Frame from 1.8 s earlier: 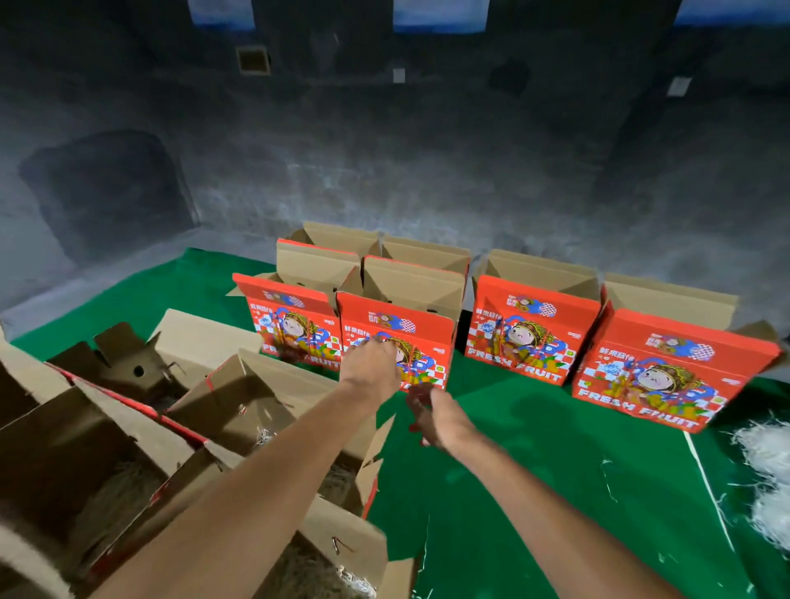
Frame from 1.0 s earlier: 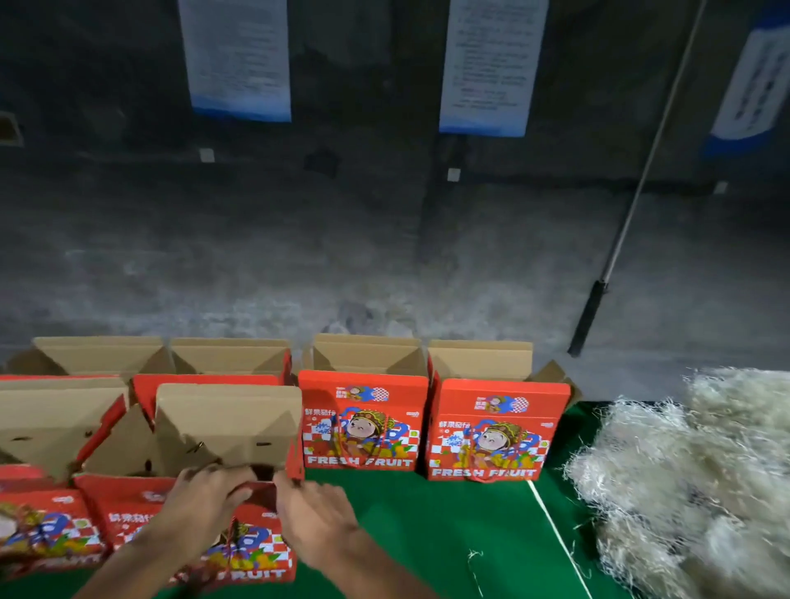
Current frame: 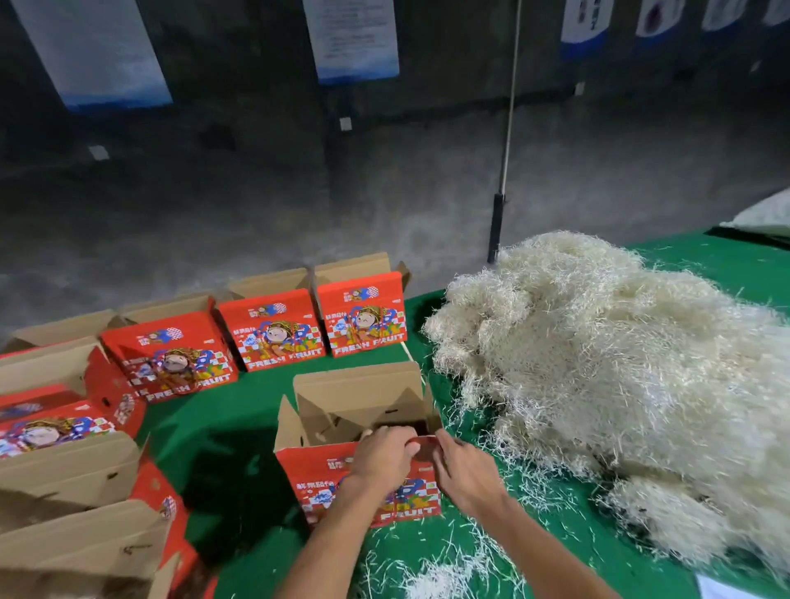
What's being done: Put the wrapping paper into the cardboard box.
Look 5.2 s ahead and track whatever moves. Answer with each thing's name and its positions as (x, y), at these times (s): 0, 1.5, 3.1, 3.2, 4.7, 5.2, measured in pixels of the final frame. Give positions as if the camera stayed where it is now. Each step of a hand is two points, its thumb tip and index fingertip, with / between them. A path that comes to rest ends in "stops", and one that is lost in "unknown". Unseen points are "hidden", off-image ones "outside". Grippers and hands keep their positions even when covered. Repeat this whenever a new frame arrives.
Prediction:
red cardboard fruit box: (362, 445) (408, 509) stops
bunch of white shredded paper: hidden (641, 493) (348, 411) (346, 411) (370, 457) (391, 435)
left hand: (418, 439)/(416, 449) (641, 492)/(622, 492) (329, 419)/(347, 414) (319, 424)/(339, 421) (319, 478)/(337, 465) (377, 404)/(389, 425)
right hand: (432, 443)/(435, 443) (644, 529)/(647, 489) (363, 400)/(382, 392) (374, 391)/(381, 415) (409, 418)/(409, 417) (393, 390)/(426, 379)

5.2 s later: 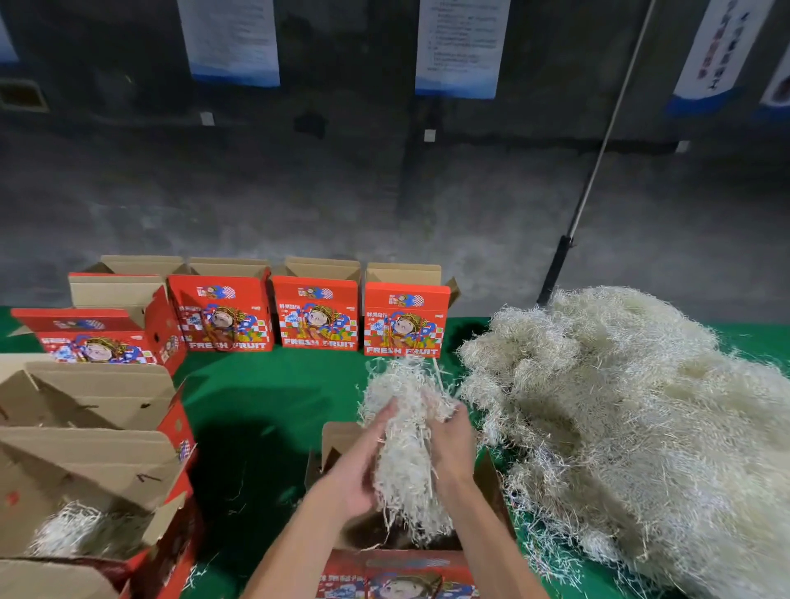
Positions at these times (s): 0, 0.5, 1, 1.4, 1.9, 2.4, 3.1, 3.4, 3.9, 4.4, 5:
bunch of white shredded paper: (407, 445) (386, 468) (328, 461) (313, 409) (435, 419) (413, 431) (368, 450) (409, 467) (421, 441) (404, 449) (414, 403)
small tuft of white shredded paper: hidden hidden (458, 381) (499, 404) (586, 418) hidden hidden hidden hidden hidden hidden
left hand: (403, 409)/(408, 434) (357, 449)/(358, 453) (309, 434)/(335, 441) (269, 447)/(276, 431) (407, 428)/(416, 429) (373, 431)/(396, 431) (372, 419)/(331, 421) (388, 417)/(391, 428) (395, 418)/(403, 425) (369, 395)/(357, 417) (404, 391)/(399, 408)
right hand: (420, 400)/(455, 399) (410, 388)/(436, 395) (468, 367)/(477, 382) (512, 385)/(516, 408) (556, 420)/(577, 418) (466, 401)/(423, 409) (400, 418)/(398, 420) (425, 423)/(431, 427) (447, 411)/(432, 419) (462, 404)/(455, 432) (420, 390)/(414, 409)

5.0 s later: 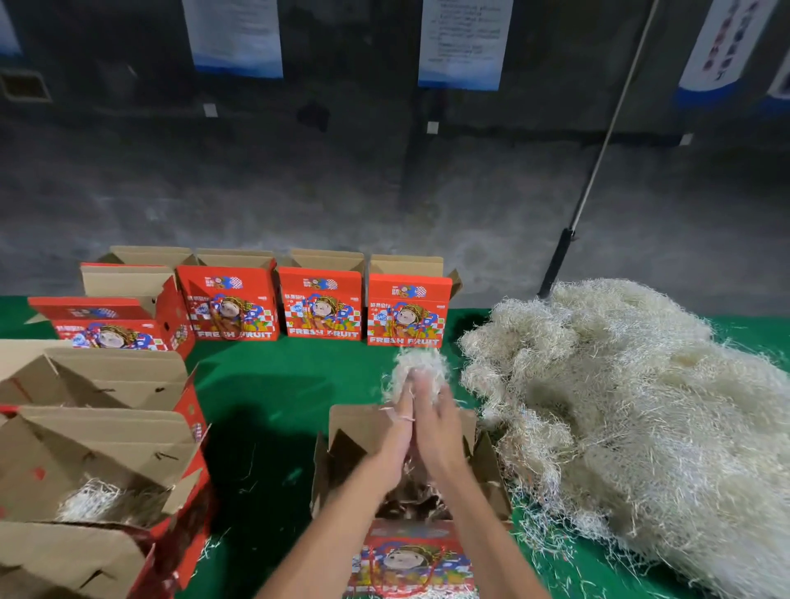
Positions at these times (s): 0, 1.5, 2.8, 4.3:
bunch of white shredded paper: (417, 385) (398, 407) (408, 434) (416, 423)
left hand: (408, 373)/(403, 391) (384, 388)/(356, 394) (328, 385)/(322, 410) (389, 351)/(372, 364)
right hand: (423, 373)/(417, 391) (449, 380)/(434, 385) (488, 376)/(472, 419) (450, 350)/(438, 374)

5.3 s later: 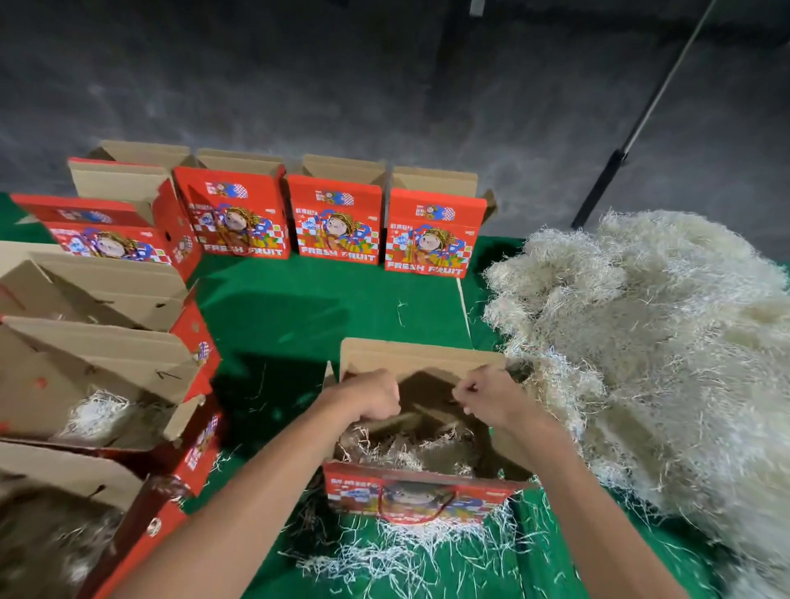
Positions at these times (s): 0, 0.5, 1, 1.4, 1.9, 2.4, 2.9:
bunch of white shredded paper: (407, 451) (410, 468) (412, 482) (408, 476) stops
right hand: (458, 391)/(464, 406) (436, 454)/(430, 446) (433, 466)/(426, 454) (419, 494)/(421, 446) (402, 501)/(418, 444) (446, 498)/(429, 438) (455, 465)/(456, 467)

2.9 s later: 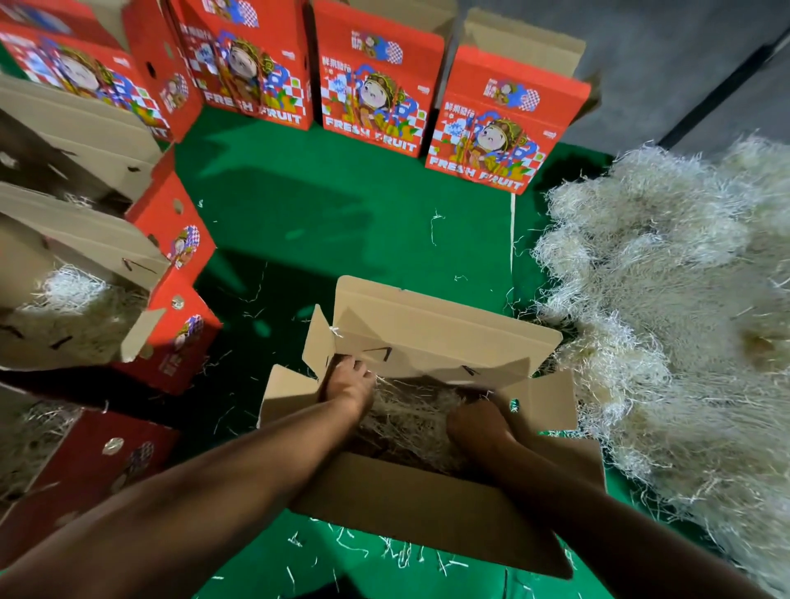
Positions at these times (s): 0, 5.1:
bunch of white shredded paper: (410, 420) (422, 437)
left hand: (358, 394)/(369, 367) (394, 402)/(399, 399)
right hand: (464, 424)/(464, 424) (452, 419)/(452, 412)

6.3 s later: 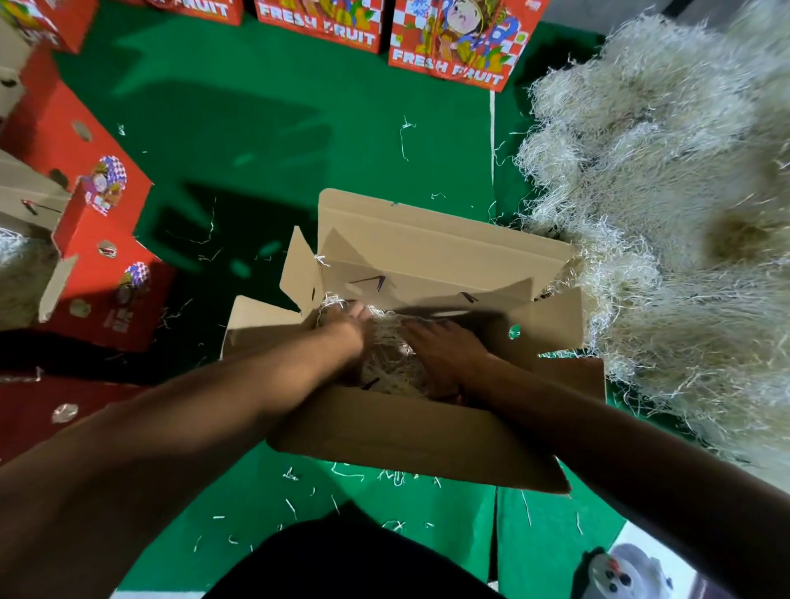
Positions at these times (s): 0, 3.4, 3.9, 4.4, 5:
bunch of white shredded paper: (393, 356) (395, 324) (394, 325) (392, 323) (395, 335)
left hand: (355, 368)/(367, 324) (369, 314)/(358, 304) (367, 322)/(351, 306) (350, 314)/(355, 301) (366, 309)/(373, 302)
right hand: (424, 388)/(402, 321) (417, 344)/(423, 333) (422, 345)/(432, 331) (414, 344)/(425, 323) (413, 321)/(412, 305)

